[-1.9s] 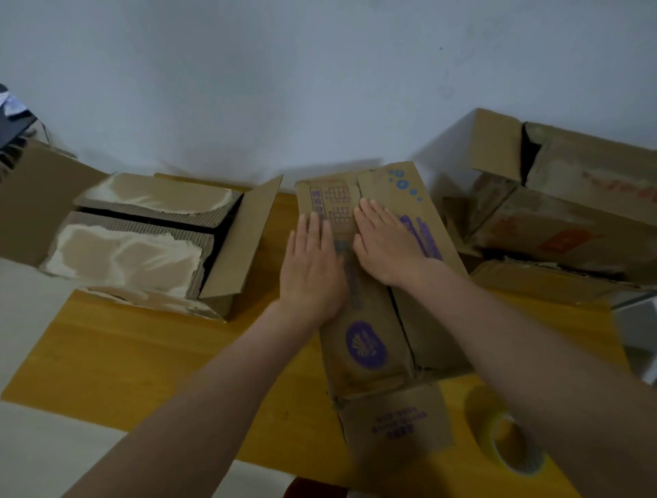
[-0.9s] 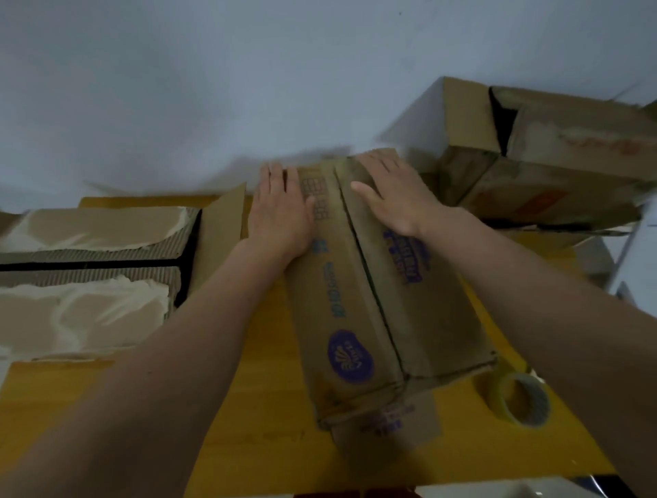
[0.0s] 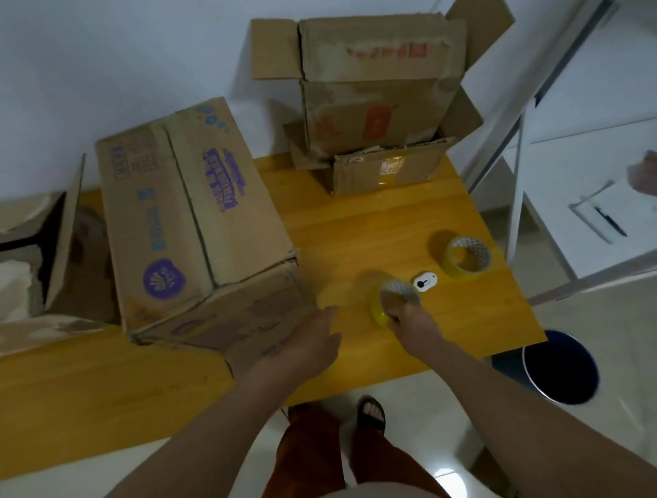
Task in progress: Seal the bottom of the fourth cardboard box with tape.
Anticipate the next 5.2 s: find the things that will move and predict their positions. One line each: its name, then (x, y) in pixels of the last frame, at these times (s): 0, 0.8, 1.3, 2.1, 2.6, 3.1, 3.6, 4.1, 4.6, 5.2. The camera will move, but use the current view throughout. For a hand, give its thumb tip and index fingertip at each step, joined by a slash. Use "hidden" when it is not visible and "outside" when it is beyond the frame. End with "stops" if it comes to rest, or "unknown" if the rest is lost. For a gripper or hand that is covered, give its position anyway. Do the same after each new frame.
yellow tape roll: (395, 302) (270, 198) (162, 184) (118, 224) (119, 216) (136, 209) (131, 218) (134, 214) (104, 200) (114, 200)
left hand: (341, 331)/(335, 303) (256, 214)/(266, 181) (153, 226)/(153, 183) (93, 187)/(136, 195) (87, 198)/(138, 191) (159, 257)/(166, 241) (146, 250)/(155, 266) (163, 259)/(143, 255) (138, 231)/(130, 240) (153, 248)/(138, 244)
right hand: (386, 319)/(390, 327) (268, 208)/(269, 210) (148, 132)/(157, 160) (125, 274)/(101, 258) (132, 259)/(131, 248) (133, 168)/(154, 193) (121, 184)/(130, 189) (108, 170)/(126, 183) (91, 182)/(94, 184) (95, 185)/(118, 192)

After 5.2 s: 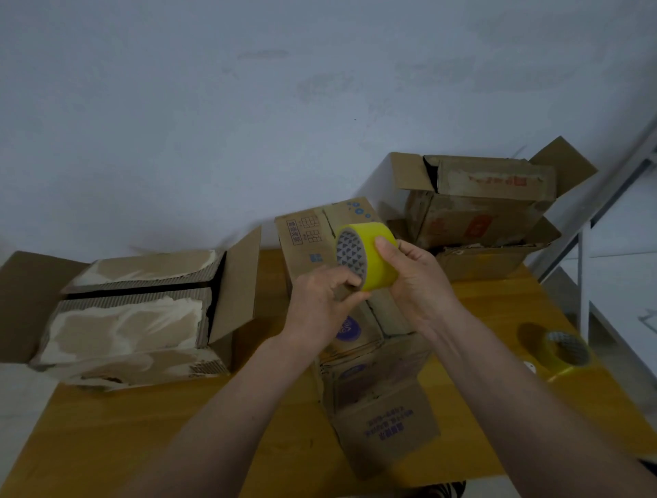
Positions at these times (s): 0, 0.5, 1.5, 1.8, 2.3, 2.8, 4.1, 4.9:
yellow tape roll: (366, 256) (371, 261) (388, 274) (387, 274) (384, 266) (369, 283) (365, 275) (358, 275)
left hand: (367, 295)/(359, 289) (372, 301)/(364, 296) (381, 283)/(381, 270) (376, 281)/(377, 269) (367, 275)/(378, 257) (393, 315)/(362, 234) (388, 302)/(350, 220) (383, 303)/(355, 225)
right hand: (373, 244)/(365, 251) (378, 249)/(368, 254) (390, 254)/(375, 267) (389, 260)/(371, 266) (378, 262)/(405, 224) (369, 280)/(377, 294) (388, 267)/(372, 288) (373, 266)/(359, 279)

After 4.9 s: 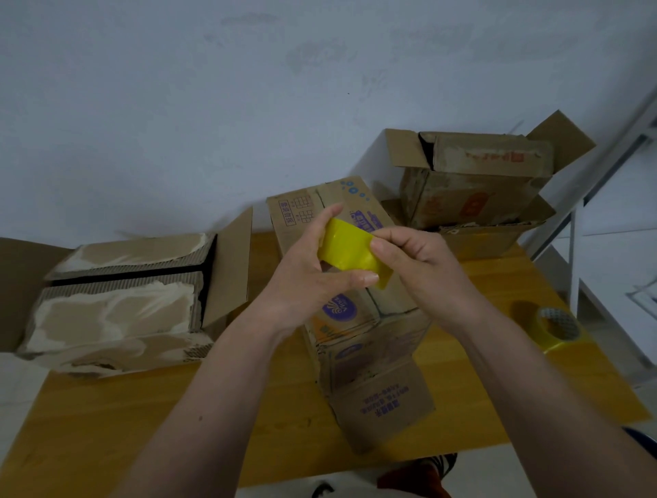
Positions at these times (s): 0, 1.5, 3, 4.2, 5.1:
yellow tape roll: (354, 253) (359, 262) (345, 266) (358, 278) (350, 275)
left hand: (381, 280)/(350, 201) (390, 288)/(352, 213) (375, 292)/(332, 226) (394, 315)/(354, 239) (379, 305)/(344, 237)
right hand: (370, 242)/(355, 257) (387, 251)/(372, 260) (381, 267)/(380, 261) (389, 269)/(391, 273) (372, 266)/(369, 254)

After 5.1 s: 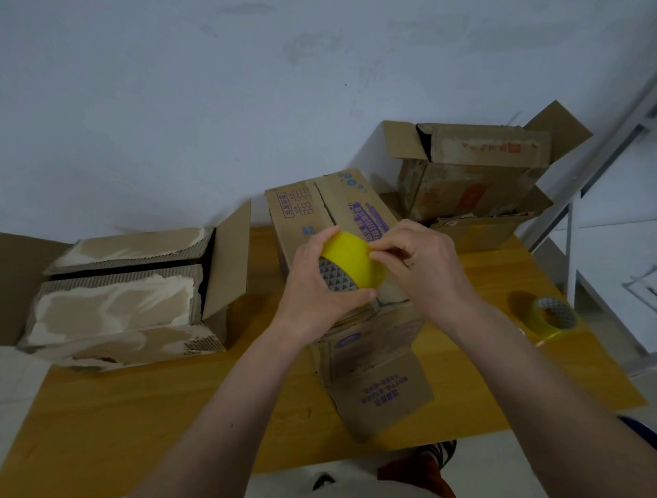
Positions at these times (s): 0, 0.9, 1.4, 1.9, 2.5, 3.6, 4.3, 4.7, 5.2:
yellow tape roll: (349, 264) (347, 265) (346, 263) (349, 269) (347, 272) (342, 268) (355, 274) (386, 234) (395, 287)
left hand: (378, 293)/(342, 226) (372, 294)/(342, 230) (372, 290)/(338, 226) (371, 302)/(342, 232) (375, 302)/(343, 238) (366, 280)/(336, 227) (338, 220)/(343, 218) (317, 230)/(331, 236) (292, 318)/(297, 316)
right hand: (371, 254)/(367, 243) (366, 263)/(358, 240) (369, 253)/(365, 241) (371, 260)/(375, 265) (371, 271)/(373, 271) (363, 264)/(363, 269) (372, 237)/(370, 189) (378, 243)/(393, 220) (413, 292)/(406, 269)

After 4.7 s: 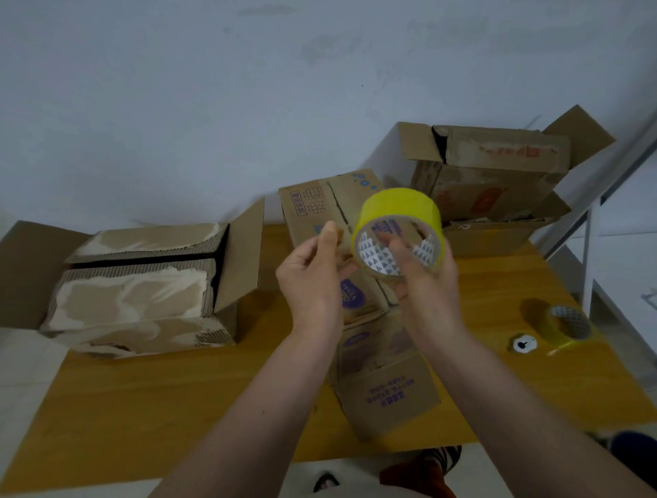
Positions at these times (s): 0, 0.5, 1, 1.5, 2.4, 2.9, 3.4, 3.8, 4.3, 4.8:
cardboard box with purple print: (357, 282) (357, 282) (357, 282) (357, 282) (357, 282) (357, 282) (357, 282) (371, 268) (369, 272) (365, 270)
yellow tape roll: (398, 234) (405, 288) (408, 295) (398, 298) (414, 297) (418, 292) (452, 283) (450, 286) (478, 278) (479, 273)
left hand: (330, 227)/(344, 235) (302, 314)/(307, 313) (314, 327)/(314, 322) (295, 355)/(288, 340) (356, 352)/(338, 306) (380, 365)/(359, 309) (384, 371)/(353, 311) (404, 361)/(379, 304) (409, 363)/(381, 301) (423, 336)/(395, 289)
right hand: (390, 243)/(406, 221) (424, 293)/(417, 270) (427, 296)/(421, 281) (423, 298)/(419, 280) (434, 300)/(427, 281) (438, 294)/(424, 276) (484, 282)/(470, 259) (467, 292)/(457, 274) (506, 282)/(497, 260) (502, 278)/(494, 260)

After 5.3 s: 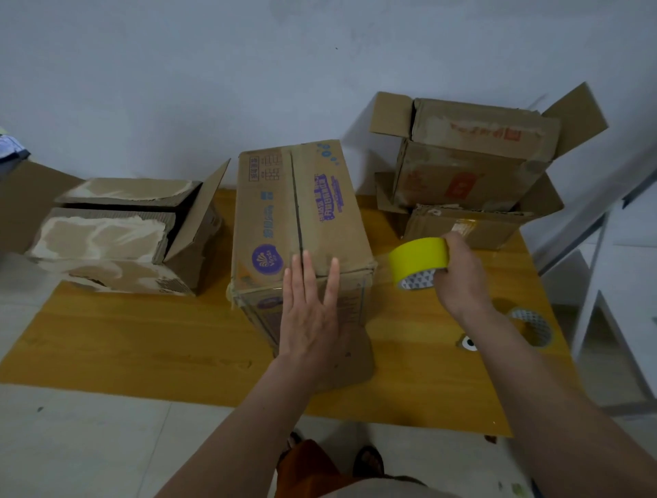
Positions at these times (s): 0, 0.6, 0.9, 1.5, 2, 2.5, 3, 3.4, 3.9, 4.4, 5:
yellow tape roll: (420, 263) (422, 275) (420, 279) (443, 270) (439, 267) (441, 263) (440, 249) (451, 234) (445, 280) (440, 326) (422, 328)
small white box cutter: (469, 343) (469, 343) (469, 343) (472, 344) (465, 364) (431, 297) (410, 307) (450, 342) (473, 351) hidden hidden
left hand: (353, 320)/(330, 257) (361, 317)/(338, 269) (424, 277)/(413, 233) (444, 280)/(428, 271) (437, 271)/(428, 270) (445, 259)/(434, 267) (444, 248)/(431, 254) (458, 235)/(441, 240) (457, 301)/(439, 302) (430, 355)/(426, 343) (392, 343)/(415, 331)
right hand: (444, 267)/(436, 249) (439, 287)/(437, 261) (434, 294)/(436, 268) (480, 354)/(464, 332) (466, 357)/(476, 363) (423, 298)/(424, 292) (402, 304)/(405, 305) (450, 348)/(455, 345) (475, 363)/(490, 356) (445, 335)/(462, 329) (442, 331)/(441, 323)

